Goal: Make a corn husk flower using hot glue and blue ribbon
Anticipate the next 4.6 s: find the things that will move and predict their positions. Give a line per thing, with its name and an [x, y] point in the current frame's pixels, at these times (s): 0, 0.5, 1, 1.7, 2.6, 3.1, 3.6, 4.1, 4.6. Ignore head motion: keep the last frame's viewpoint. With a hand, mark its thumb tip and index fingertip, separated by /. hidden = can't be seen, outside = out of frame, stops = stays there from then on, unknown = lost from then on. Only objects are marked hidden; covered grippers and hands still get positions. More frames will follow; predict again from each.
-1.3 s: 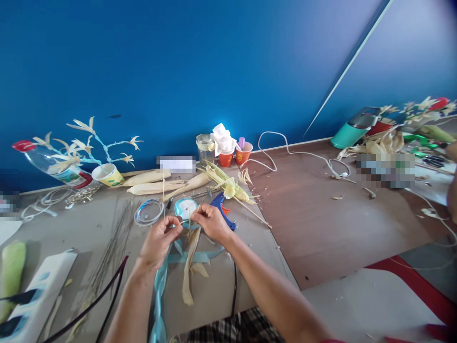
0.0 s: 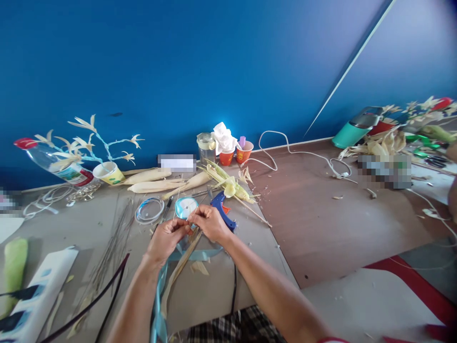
blue hot glue gun: [221, 207] [221, 207] [221, 207] [221, 207] [221, 207] [220, 215] [233, 215] [238, 203] [237, 203]
spool of light blue ribbon: [186, 207] [186, 207] [186, 207] [186, 207] [186, 207] [186, 207] [218, 235] [219, 244] [219, 244]
long corn husk strip: [177, 269] [177, 270] [176, 270] [178, 280] stops
left hand: [191, 226]/[190, 227] [192, 225]/[190, 228] [192, 226]/[188, 231] [179, 220]/[176, 222] [175, 218]/[173, 220] [179, 218]/[177, 221] [180, 219]/[178, 218] stops
right hand: [189, 217]/[193, 221] [187, 217]/[192, 221] [187, 217]/[193, 221] [201, 204]/[198, 202] [194, 216]/[196, 220] [230, 223]/[232, 218] [243, 225]/[242, 218] [246, 213]/[247, 207] [243, 213]/[245, 205]

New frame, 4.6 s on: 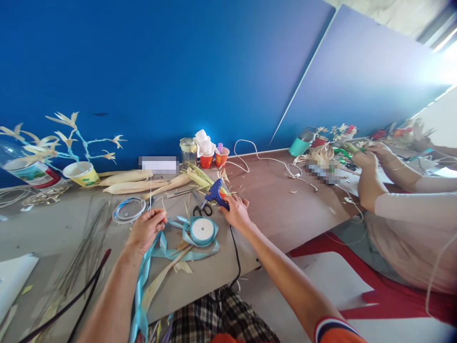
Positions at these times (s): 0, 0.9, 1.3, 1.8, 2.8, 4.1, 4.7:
black-handled scissors: [201, 207] [193, 196] [192, 198] [191, 207] hidden [181, 217] [179, 215]
right hand: [222, 207]/[224, 200] [194, 211]/[192, 209] [189, 212]/[188, 211] [199, 209]/[196, 206] unknown

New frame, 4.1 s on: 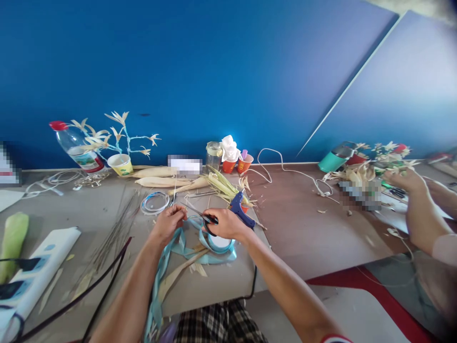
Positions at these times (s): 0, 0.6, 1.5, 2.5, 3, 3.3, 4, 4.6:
black-handled scissors: [203, 217] [200, 215] [203, 217] [209, 210] [217, 202] stops
thin wire stem with husk tip: [175, 190] [176, 189] [178, 189] [179, 189] [185, 197] [182, 191] [187, 191] [188, 192]
left hand: [188, 211]/[185, 213] [188, 211]/[185, 213] [188, 212]/[186, 214] [191, 210]/[187, 212] [198, 215]/[194, 218] [194, 211]/[193, 215] [197, 211]/[194, 218] [199, 215]/[194, 215]
right hand: [204, 227]/[202, 219] [202, 225]/[200, 220] [205, 225]/[201, 220] [212, 209]/[208, 200] [197, 213]/[195, 216] [203, 204]/[200, 209] [201, 208]/[197, 213] [201, 210]/[198, 214]

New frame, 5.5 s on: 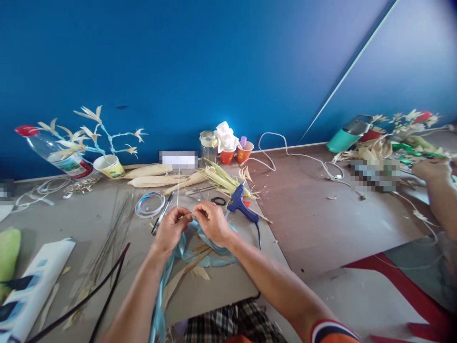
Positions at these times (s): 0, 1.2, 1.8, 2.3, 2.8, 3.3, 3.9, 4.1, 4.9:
thin wire stem with husk tip: [179, 191] [202, 218] [198, 227] [196, 224] [195, 227] [194, 212] [184, 209] stops
left hand: [193, 216]/[190, 217] [199, 217]/[206, 222] [200, 217]/[201, 214] [201, 219]/[202, 217] [197, 215]/[194, 211] [196, 212]/[195, 206] [171, 204]/[171, 202] [166, 203]/[166, 202] [175, 205]/[175, 205]
right hand: [196, 212]/[194, 218] [206, 198]/[208, 201] [197, 206]/[199, 210] [200, 204]/[201, 205] [198, 206]/[201, 207] [196, 209]/[198, 211] [216, 196]/[213, 197] [218, 197]/[218, 205] [202, 207]/[200, 206]

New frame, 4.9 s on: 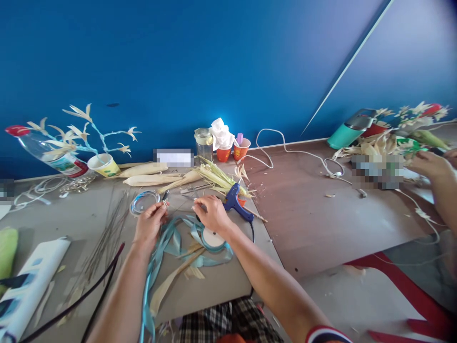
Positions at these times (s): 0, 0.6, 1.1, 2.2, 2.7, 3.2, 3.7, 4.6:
black-handled scissors: [200, 200] [200, 200] [200, 200] [200, 200] [200, 200] [200, 200] [199, 208] [192, 176]
short piece of corn husk: hidden [189, 243] [182, 227] [189, 216] [187, 204] [177, 200] [171, 197] [163, 199]
left hand: [168, 205]/[169, 204] [176, 211]/[178, 211] unknown
right hand: [195, 206]/[194, 205] [193, 245]/[186, 247] [187, 221]/[184, 224] [197, 198]/[196, 194] [195, 202]/[196, 201] [207, 194]/[206, 192] [211, 193]/[208, 195] [214, 175]/[208, 164]

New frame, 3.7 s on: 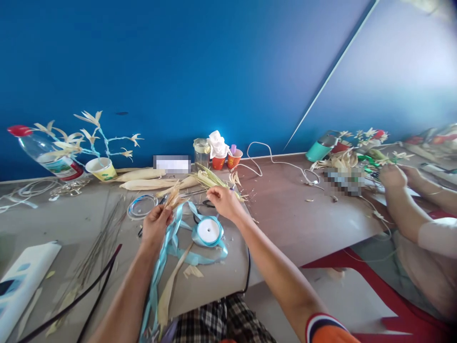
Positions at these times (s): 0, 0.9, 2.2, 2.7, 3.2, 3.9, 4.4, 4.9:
black-handled scissors: [206, 203] [200, 176] [199, 205] [192, 214] [190, 211] [185, 219] [182, 224] [183, 225]
short piece of corn husk: [173, 198] [167, 199] [168, 199] [163, 201] [169, 201] [169, 202] [166, 202] hidden
right hand: [210, 195]/[207, 197] [213, 179]/[208, 170] [194, 212]/[189, 204] [190, 225]/[187, 215] [190, 225]/[188, 215] [190, 226]/[187, 220] stops

